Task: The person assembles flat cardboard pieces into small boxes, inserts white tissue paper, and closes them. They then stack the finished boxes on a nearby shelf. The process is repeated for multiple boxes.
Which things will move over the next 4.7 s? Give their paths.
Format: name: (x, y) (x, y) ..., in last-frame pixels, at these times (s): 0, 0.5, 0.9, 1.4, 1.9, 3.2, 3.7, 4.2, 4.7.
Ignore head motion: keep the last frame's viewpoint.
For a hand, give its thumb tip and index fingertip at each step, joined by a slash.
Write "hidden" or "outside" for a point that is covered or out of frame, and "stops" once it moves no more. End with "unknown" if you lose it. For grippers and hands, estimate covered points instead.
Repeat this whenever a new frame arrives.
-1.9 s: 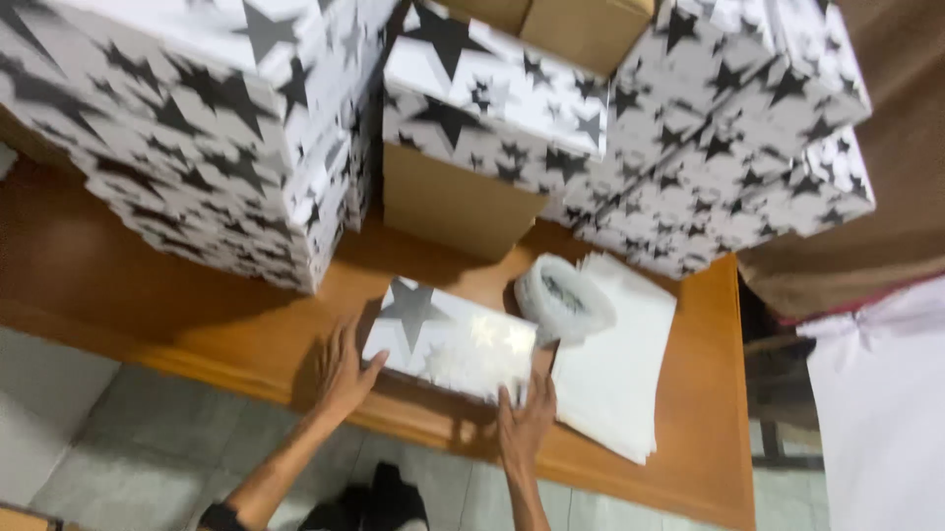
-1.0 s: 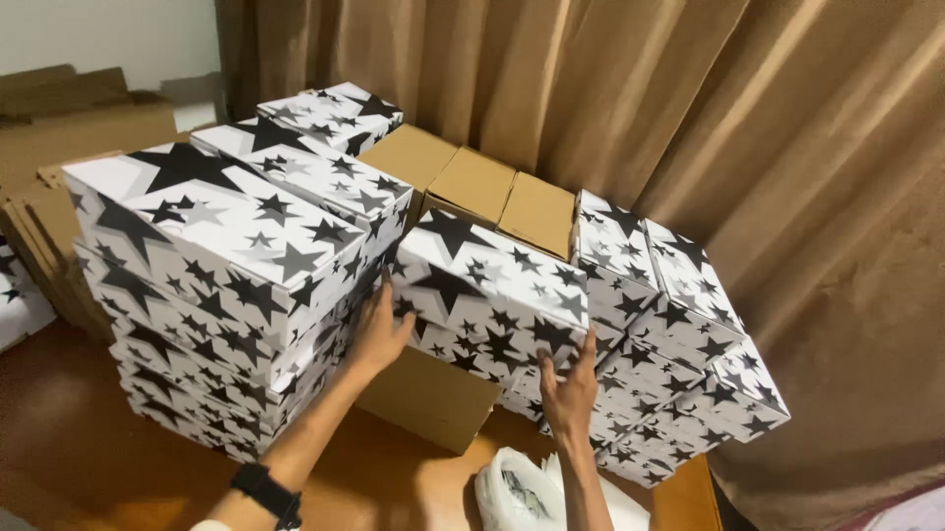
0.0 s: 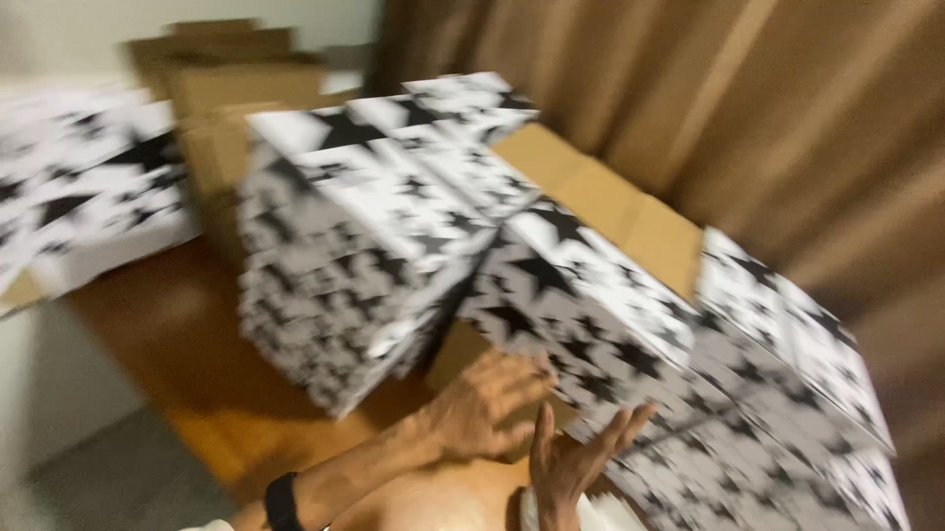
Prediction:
brown folding cardboard box: hidden hidden hidden hidden hidden (318, 203) (294, 218) (156, 290) outside
left hand: (522, 429)/(542, 376) (197, 322)/(199, 300) (263, 252)/(255, 243) (276, 252)/(257, 246) (266, 253)/(247, 240) (228, 229)/(233, 241) (240, 273)/(238, 258) (43, 360)/(46, 348) outside
right hand: (544, 410)/(623, 406) (192, 346)/(212, 304) (187, 297)/(216, 258) (234, 317)/(256, 294) (237, 257)/(265, 258) (210, 261)/(246, 246) (198, 291)/(240, 279) (205, 363)/(211, 375) (231, 484)/(227, 475)

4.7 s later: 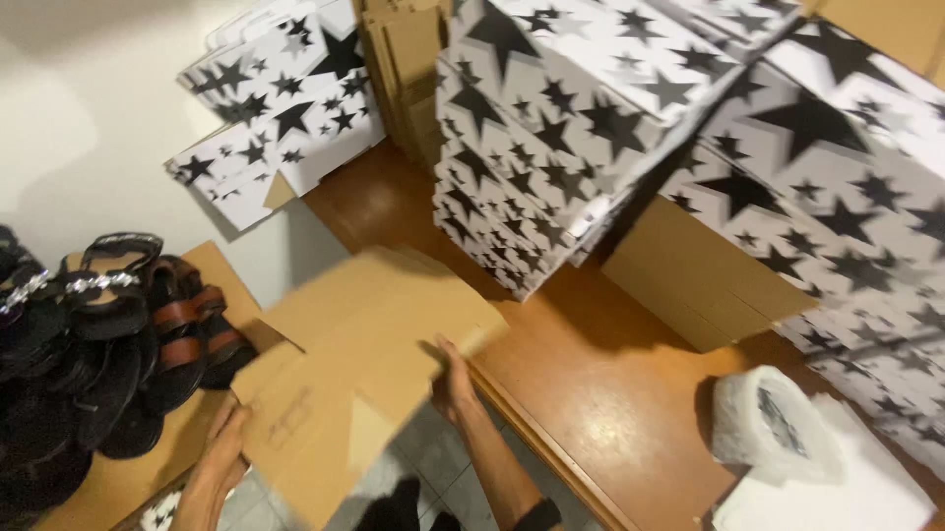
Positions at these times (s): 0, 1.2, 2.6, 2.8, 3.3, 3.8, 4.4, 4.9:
brown folding cardboard box: (362, 372) (602, 407) (658, 425) (656, 424) (622, 389) (610, 379) (617, 400) (629, 460)
left hand: (256, 403)/(257, 380) (511, 384)/(493, 346) (669, 386)/(673, 380) (654, 357)/(672, 356) (613, 330)/(614, 323) (591, 363)/(585, 336) (627, 444)/(615, 389) (583, 361)/(577, 315)
right hand: (435, 348)/(427, 343) (642, 485)/(662, 487) (704, 467)/(733, 462) (734, 475)/(733, 481) (733, 499)/(773, 497) (681, 497)/(696, 501) (680, 470)/(710, 455) (734, 499)/(732, 488)

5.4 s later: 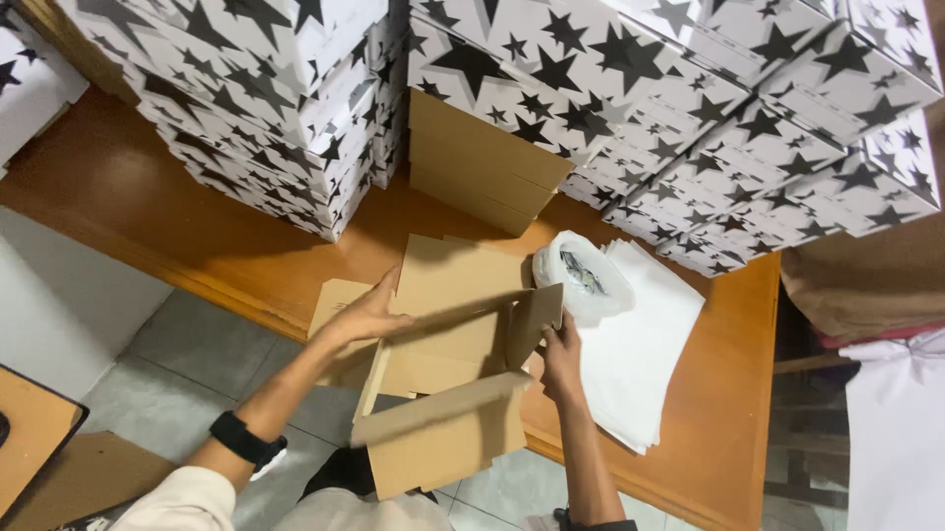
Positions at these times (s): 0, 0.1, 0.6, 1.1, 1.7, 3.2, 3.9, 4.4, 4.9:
brown folding cardboard box: (450, 376) (448, 378) (439, 334) (440, 329) (431, 311) (429, 321) (488, 299) (435, 309) (444, 288)
left hand: (414, 322)/(403, 262) (427, 331)/(414, 262) (418, 267)/(427, 255) (395, 274)/(366, 218) (360, 249)/(339, 233) (375, 266)/(361, 246) (393, 293)/(399, 290) (363, 278)/(338, 252) (381, 290)/(360, 286)
right hand: (551, 327)/(557, 310) (539, 327)/(550, 303) (487, 348)/(550, 301) (491, 321)/(554, 295) (497, 323)/(513, 284) (497, 309)/(507, 297) (543, 323)/(579, 277) (444, 397)/(432, 380) (581, 371)/(617, 371)

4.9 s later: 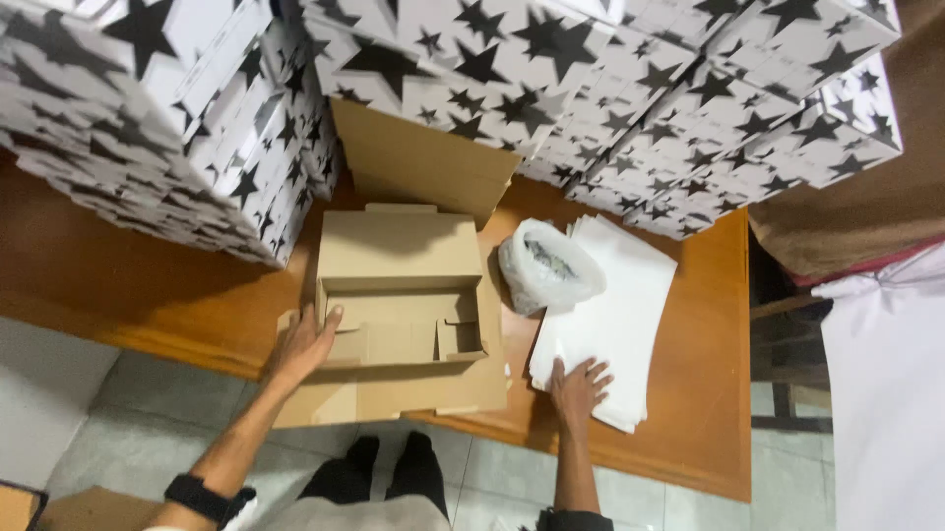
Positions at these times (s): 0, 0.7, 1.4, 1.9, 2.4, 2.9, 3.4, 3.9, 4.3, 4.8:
brown folding cardboard box: (402, 302) (422, 305) (423, 288) stops
white tissue paper sheet: (608, 324) (591, 295) (408, 308) (413, 308) (409, 319) (418, 309) (432, 319) (427, 318) (430, 329) (430, 338)
small silica gel packet: hidden hidden hidden hidden hidden hidden (542, 257) (558, 250) (466, 303) (449, 307)
left hand: (334, 316)/(312, 312) (341, 313)/(332, 296) (368, 317)/(360, 321) (389, 329)/(391, 304) (381, 311)/(377, 289) (368, 307)/(355, 267) (401, 332)/(410, 297) (388, 334)/(380, 270) (381, 310)/(368, 263) (377, 307)/(376, 275)
right hand: (556, 363)/(592, 358) (536, 354)/(533, 353) (429, 335)/(425, 323) (438, 350)/(427, 310) (478, 289)/(483, 261) (490, 270)/(520, 245) (544, 278)/(546, 262) (557, 254)/(559, 256) (484, 306)/(480, 298) (541, 277)/(546, 265)

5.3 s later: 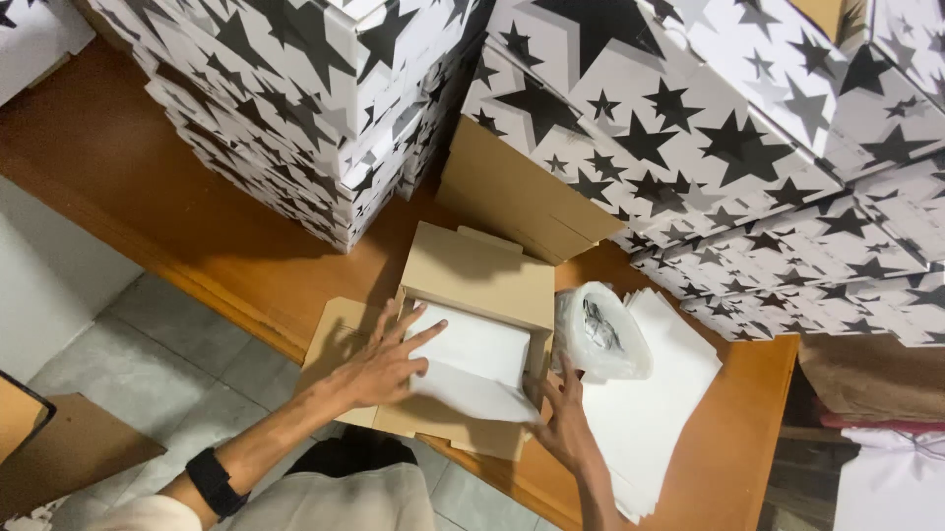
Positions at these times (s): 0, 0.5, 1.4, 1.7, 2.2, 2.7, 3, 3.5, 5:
brown folding cardboard box: (472, 322) (474, 317) (473, 326) (473, 338) (478, 363) (485, 365) (491, 367) (497, 376) (479, 266)
brown folding cardboard box: (411, 398) (411, 398) (411, 398) (411, 398) (411, 398) (411, 398) (411, 398) (411, 398) (411, 378)
left hand: (417, 398)/(419, 371) (416, 326)/(402, 321) (403, 260)/(388, 256) (367, 265)/(393, 263) (399, 375)/(378, 313) (426, 376)/(395, 320) (434, 380)/(416, 341) (416, 378)/(407, 358) (457, 328)/(433, 299)
right hand: (515, 416)/(533, 367) (522, 343)/(535, 346) (549, 319)/(575, 299) (556, 339)/(560, 320) (514, 407)/(535, 366) (503, 395)/(519, 373) (497, 400)/(521, 378) (496, 408)/(511, 387) (484, 398)/(526, 386)

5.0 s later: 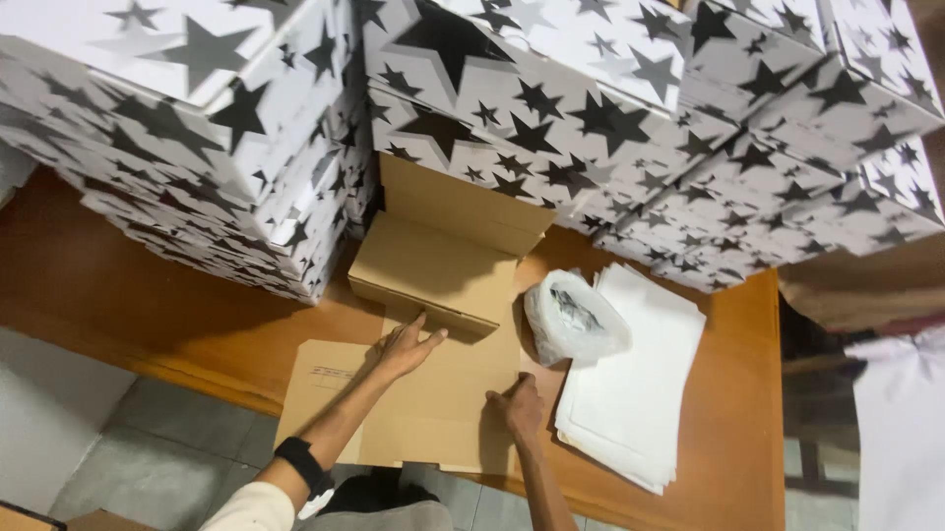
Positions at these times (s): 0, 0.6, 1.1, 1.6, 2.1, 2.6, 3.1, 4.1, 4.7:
brown folding cardboard box: (434, 274) (445, 299) stops
brown folding cardboard box: (413, 395) (415, 416) (417, 429) (499, 396) (491, 395) (518, 396) (498, 409) (506, 477) (471, 440)
left hand: (444, 337)/(418, 316) (437, 359)/(418, 320) (462, 362)/(445, 325) (461, 468)/(459, 370) (468, 473)/(488, 409) (502, 414)/(506, 399) (451, 413)/(458, 404) (406, 414)/(478, 376) (439, 404)/(473, 382)
right hand: (487, 397)/(525, 377) (475, 448)/(521, 412) (480, 454)/(510, 433) (584, 414)/(589, 403) (583, 384)/(579, 368) (500, 456)/(552, 380) (543, 468)/(547, 431) (630, 475)/(622, 464) (552, 415)/(554, 398)

